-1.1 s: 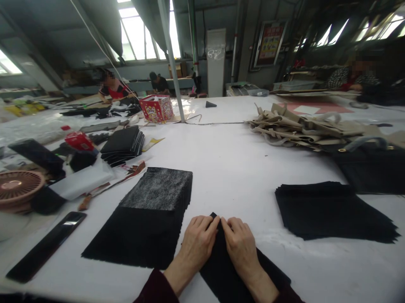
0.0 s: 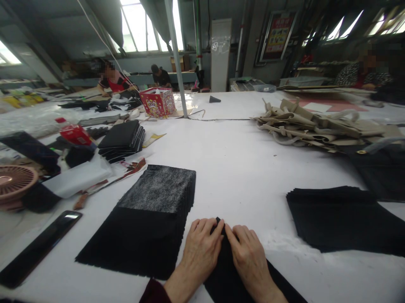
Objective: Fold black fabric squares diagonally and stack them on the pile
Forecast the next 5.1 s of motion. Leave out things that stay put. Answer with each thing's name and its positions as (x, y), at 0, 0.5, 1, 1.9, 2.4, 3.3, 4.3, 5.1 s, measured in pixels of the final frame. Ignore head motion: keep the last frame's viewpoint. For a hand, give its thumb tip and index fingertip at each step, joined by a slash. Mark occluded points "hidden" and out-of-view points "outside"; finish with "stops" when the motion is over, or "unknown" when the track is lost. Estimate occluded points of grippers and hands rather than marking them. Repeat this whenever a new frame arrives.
black fabric piece: (229, 276) (229, 277) (234, 285) (233, 281) (235, 279) (241, 284) (244, 287) (246, 291)
left hand: (219, 235)/(226, 222) (219, 234)/(221, 218) (218, 237)/(225, 225) (213, 221)/(222, 207) (213, 229)/(229, 217) (223, 240)/(240, 229) (238, 256)/(256, 248) (251, 272)/(280, 269)
right hand: (234, 237)/(225, 226) (234, 238)/(225, 227) (233, 236)/(226, 226) (234, 230)/(227, 225) (239, 235)/(232, 229) (260, 256)/(249, 249) (280, 279)/(267, 267) (294, 297)/(284, 279)

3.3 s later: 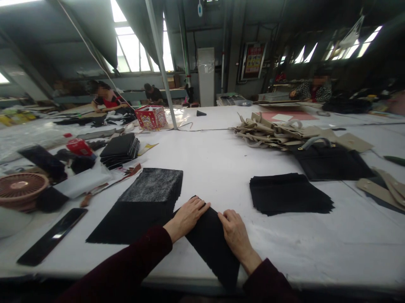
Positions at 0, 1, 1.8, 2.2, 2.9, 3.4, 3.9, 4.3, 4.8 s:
left hand: (200, 213)/(212, 205) (210, 221)/(222, 215) (218, 230)/(237, 225) (215, 230)/(240, 227) (226, 223)/(231, 223) (241, 234)/(239, 236) (239, 226)/(240, 228) (239, 223)/(245, 220) (239, 230)/(246, 209)
right hand: (224, 219)/(218, 216) (236, 231)/(229, 226) (243, 239)/(238, 230) (257, 247)/(248, 241) (247, 246)/(239, 243) (248, 250)/(242, 249) (248, 249)/(241, 245) (252, 246)/(247, 240) (251, 233)/(244, 213)

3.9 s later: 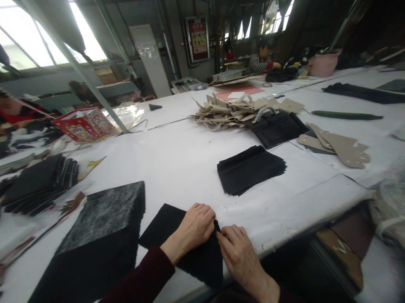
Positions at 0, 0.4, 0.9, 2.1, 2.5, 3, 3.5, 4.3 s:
left hand: (212, 221)/(213, 222) (209, 219)/(215, 212) (211, 226)/(214, 201) (205, 228)/(206, 216) (205, 223)/(211, 216) (204, 227)/(213, 218) (204, 232)/(215, 218) (203, 231)/(218, 218)
right hand: (223, 241)/(216, 239) (226, 236)/(221, 232) (223, 223)/(214, 205) (217, 216)/(217, 215) (219, 221)/(212, 220) (220, 225)/(211, 218) (222, 227)/(214, 218) (229, 228)/(219, 219)

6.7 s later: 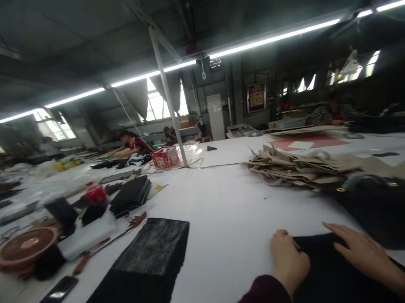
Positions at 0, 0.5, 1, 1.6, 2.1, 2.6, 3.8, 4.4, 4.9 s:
black fabric piece: (332, 268) (350, 277) stops
black fabric piece: (144, 271) (144, 271) (135, 279) (136, 282) hidden hidden outside outside outside
left hand: (304, 260)/(302, 252) (257, 272)/(252, 253) outside (143, 298)/(147, 299) unknown

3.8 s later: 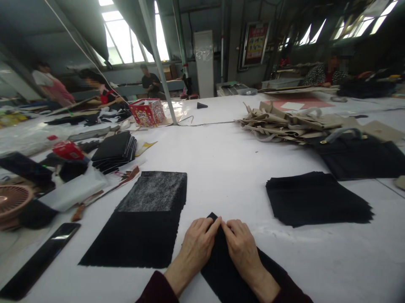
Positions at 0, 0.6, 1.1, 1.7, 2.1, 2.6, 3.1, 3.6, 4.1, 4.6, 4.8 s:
black fabric piece: (228, 269) (225, 264) (224, 262) (224, 261) (224, 262) (225, 264) (231, 269) (230, 261) (231, 261) (233, 262) (234, 261)
left hand: (213, 233)/(222, 220) (212, 231)/(221, 218) (212, 230)/(219, 218) (210, 230)/(220, 216) (210, 227)/(216, 215) (212, 229)/(220, 217) (212, 227)/(222, 214) (212, 224)/(225, 212) (213, 226)/(230, 216) (219, 230)/(235, 220) (221, 233)/(237, 224)
right hand: (228, 231)/(221, 225) (228, 232)/(219, 223) (227, 232)/(219, 223) (228, 232)/(219, 223) (227, 231)/(218, 225) (227, 230)/(220, 222) (233, 230)/(225, 225) (236, 228)/(229, 223) (245, 235)/(238, 231) (254, 245)/(246, 240) (260, 250)/(250, 243)

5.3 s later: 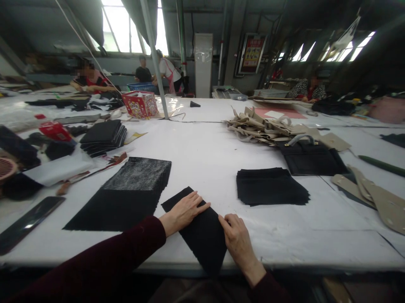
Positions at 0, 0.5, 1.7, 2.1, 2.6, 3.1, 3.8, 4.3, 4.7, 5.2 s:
black fabric piece: (201, 229) (203, 227) (204, 229) (205, 228) (205, 228) (202, 227) (210, 222) (240, 219) (269, 187) (266, 188)
left hand: (197, 210)/(211, 205) (200, 213)/(217, 209) (202, 218)/(228, 218) (201, 218)/(227, 219) (194, 214)/(217, 209) (189, 200)/(205, 196) (203, 209)/(203, 213) (224, 205)/(221, 210) (252, 174)/(251, 175) (233, 180)/(234, 176)
right hand: (225, 223)/(218, 218) (229, 227)/(222, 220) (234, 237)/(230, 219) (235, 237)/(231, 222) (237, 241)/(232, 223) (234, 228)/(228, 217) (217, 225)/(220, 207) (264, 224)/(261, 222) (286, 175)/(284, 173) (284, 173)/(292, 163)

